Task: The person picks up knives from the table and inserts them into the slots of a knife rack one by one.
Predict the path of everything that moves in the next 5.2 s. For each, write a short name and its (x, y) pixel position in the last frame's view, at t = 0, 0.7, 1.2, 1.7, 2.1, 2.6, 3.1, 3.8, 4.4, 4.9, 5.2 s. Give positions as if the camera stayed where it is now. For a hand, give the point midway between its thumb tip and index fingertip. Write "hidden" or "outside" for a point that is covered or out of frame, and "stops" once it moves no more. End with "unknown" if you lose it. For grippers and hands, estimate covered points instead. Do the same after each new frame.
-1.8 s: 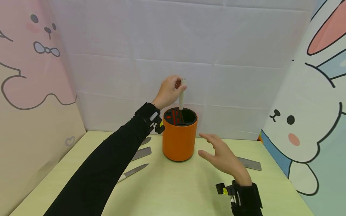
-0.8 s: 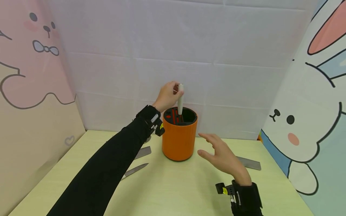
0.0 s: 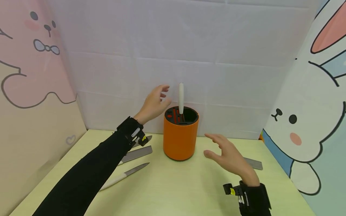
white-handled square-tipped knife: (238, 160) (238, 160) (238, 160) (238, 160) (238, 160) (238, 160) (232, 159) (233, 158) (227, 151) (219, 146) (209, 141)
left hand: (169, 93) (154, 130) (151, 149) (154, 155) (155, 157) (157, 160) stops
right hand: (204, 143) (220, 148) (224, 155) (225, 159) (222, 158) (216, 156) (217, 158) (217, 157) (216, 146) (214, 136) (208, 133)

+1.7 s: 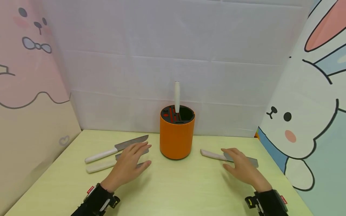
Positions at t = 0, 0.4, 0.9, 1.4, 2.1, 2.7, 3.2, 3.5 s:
white-handled square-tipped knife: (229, 157) (229, 157) (229, 157) (228, 158) (229, 157) (223, 150) (215, 145) (204, 141)
right hand: (221, 157) (218, 156) (212, 155) (213, 156) (214, 155) (213, 145) (211, 135) (205, 132)

